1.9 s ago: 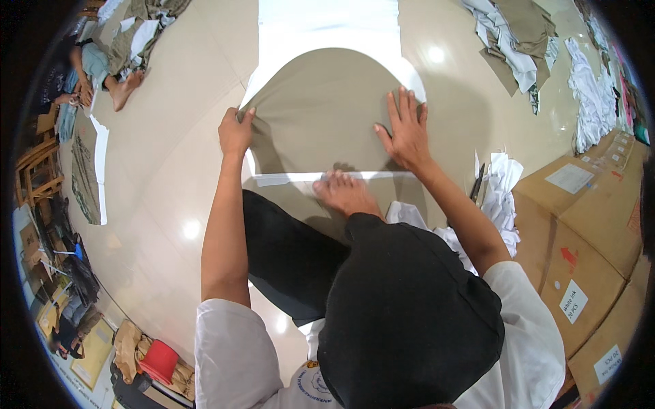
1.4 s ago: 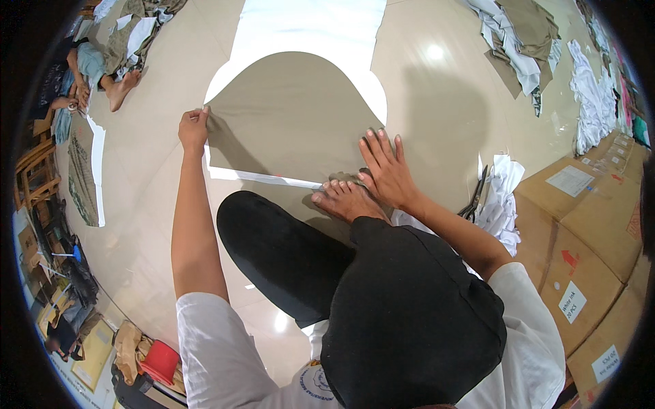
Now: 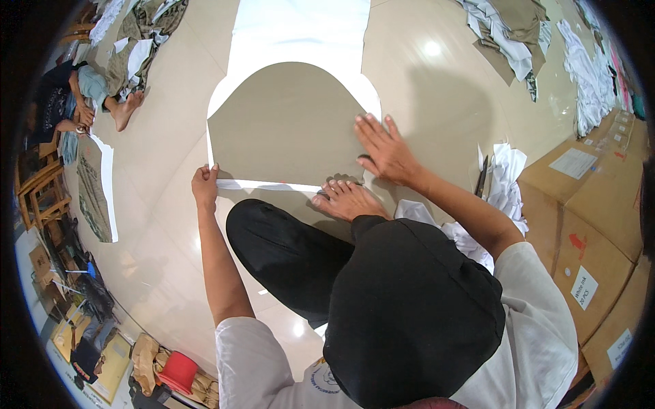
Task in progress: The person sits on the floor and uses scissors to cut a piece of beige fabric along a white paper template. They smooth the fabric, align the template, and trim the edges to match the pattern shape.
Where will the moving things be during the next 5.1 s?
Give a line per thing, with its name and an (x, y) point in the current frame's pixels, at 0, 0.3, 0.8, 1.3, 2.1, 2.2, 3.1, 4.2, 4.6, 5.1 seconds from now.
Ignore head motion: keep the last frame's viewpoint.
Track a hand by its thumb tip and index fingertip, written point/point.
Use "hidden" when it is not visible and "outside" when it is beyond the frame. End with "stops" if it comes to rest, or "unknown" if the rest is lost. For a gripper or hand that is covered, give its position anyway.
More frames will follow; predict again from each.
beige sleeve-shaped fabric piece: (290, 125) (287, 125) (287, 127) (280, 129) (274, 136) (275, 136) (271, 136) (274, 134) (272, 139) (271, 130)
left hand: (216, 165)/(214, 170) (216, 166)/(213, 171) (216, 166)/(214, 171) (211, 156)/(211, 165) (215, 134)/(212, 137) (215, 133)/(212, 136) (209, 130)/(210, 137) (211, 131)/(212, 144) (212, 139)/(211, 151) (223, 167)/(213, 171)
right hand: (360, 160)/(358, 127) (365, 146)/(366, 112) (324, 129)/(319, 93) (312, 83)/(318, 50) (215, 103)/(213, 103) (214, 102)/(213, 101) (210, 101)/(208, 102) (209, 104)/(208, 101) (238, 146)/(221, 131) (242, 152)/(225, 133)

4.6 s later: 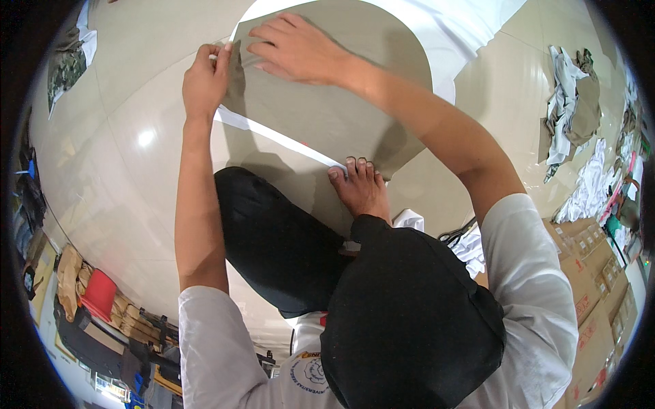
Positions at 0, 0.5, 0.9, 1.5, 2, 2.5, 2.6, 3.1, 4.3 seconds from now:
beige sleeve-shaped fabric piece: (327, 92) (332, 81) (332, 81) (332, 81) (331, 79) stops
left hand: (230, 46)/(220, 59) (226, 87)/(210, 86) (224, 78)/(207, 66) (306, 50)/(279, 21) (313, 73)/(281, 49) (264, 80)/(224, 77) (269, 77)/(227, 73) (347, 86)/(321, 52) (416, 127)/(418, 105)
right hand: (263, 70)/(250, 41) (267, 81)/(257, 48) (257, 85)/(255, 40) (340, 51)/(368, 15) (350, 74)/(375, 41) (362, 77)/(392, 46) (361, 80)/(390, 48) unknown

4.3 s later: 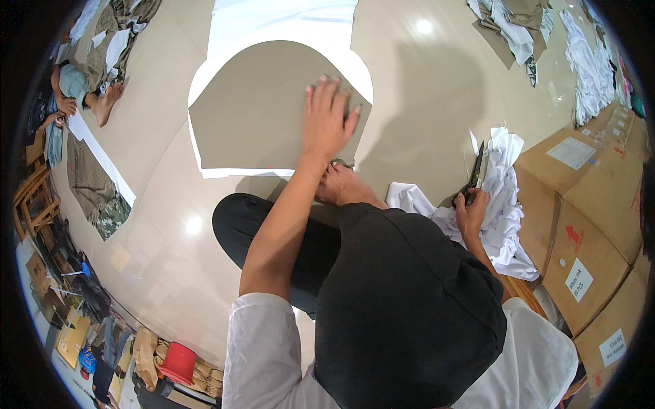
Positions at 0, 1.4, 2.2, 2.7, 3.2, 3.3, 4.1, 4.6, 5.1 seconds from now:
black tailor scissors: (474, 178) (421, 155) (427, 122) (443, 123) stops
left hand: (355, 109)/(344, 90) (356, 114)/(353, 111) (358, 116)/(354, 114) (361, 117)/(358, 113) (361, 117)/(357, 113) (361, 116)/(358, 113) (362, 115)/(359, 112) (359, 114)/(355, 111) (311, 98)/(293, 78)
right hand: (460, 195)/(470, 189) (421, 168)/(433, 178) (424, 146)/(443, 145) (444, 152)/(456, 140) (379, 125)/(379, 126) (374, 120)/(374, 121) (373, 107)/(371, 107) (366, 102)/(369, 110) (367, 101)/(372, 104)

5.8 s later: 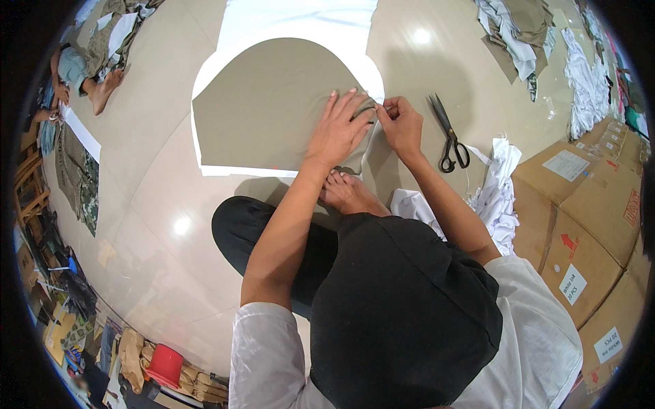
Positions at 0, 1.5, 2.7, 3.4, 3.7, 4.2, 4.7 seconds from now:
left hand: (365, 124)/(367, 102) (369, 125)/(374, 102) (369, 122)/(373, 100) (369, 123)/(374, 100) (369, 122)/(375, 99) (363, 112)/(366, 85) (321, 80)/(308, 53)
right hand: (379, 107)/(387, 105) (372, 187)/(363, 175) (372, 195)/(364, 182) (372, 194)/(364, 181) (371, 192)/(365, 177) (358, 177)/(354, 154) (334, 159)/(329, 124)

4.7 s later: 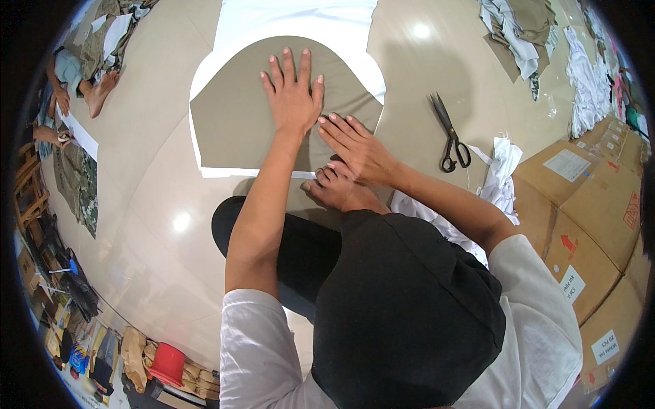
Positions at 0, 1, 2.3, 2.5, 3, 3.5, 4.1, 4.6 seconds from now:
left hand: (320, 78)/(306, 51) (260, 74)/(237, 56) (240, 63)/(224, 42) (238, 74)/(221, 54) (213, 98)/(195, 80) (220, 107)/(202, 87) unknown
right hand: (334, 159)/(328, 124) (310, 111)/(307, 69) (308, 38)/(310, 1) (309, 82)/(306, 45) (336, 79)/(340, 44) (329, 144)/(325, 107) unknown

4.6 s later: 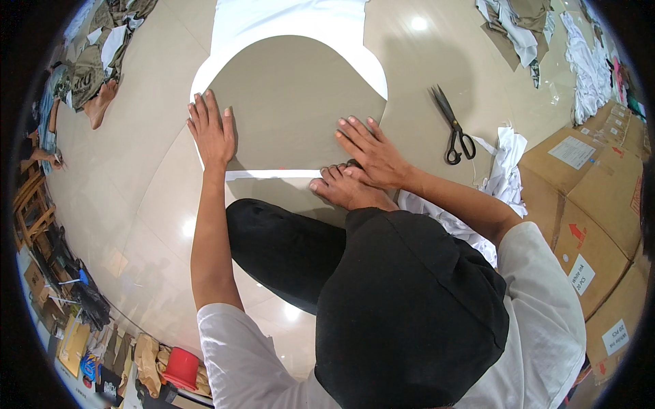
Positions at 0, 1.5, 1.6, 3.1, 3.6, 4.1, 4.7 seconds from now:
right hand: (347, 167)/(340, 130) (347, 127)/(348, 89) (347, 127)/(348, 89) (451, 156)/(458, 143) (449, 157)/(458, 143) (452, 157)/(460, 142) (457, 151)/(460, 146)

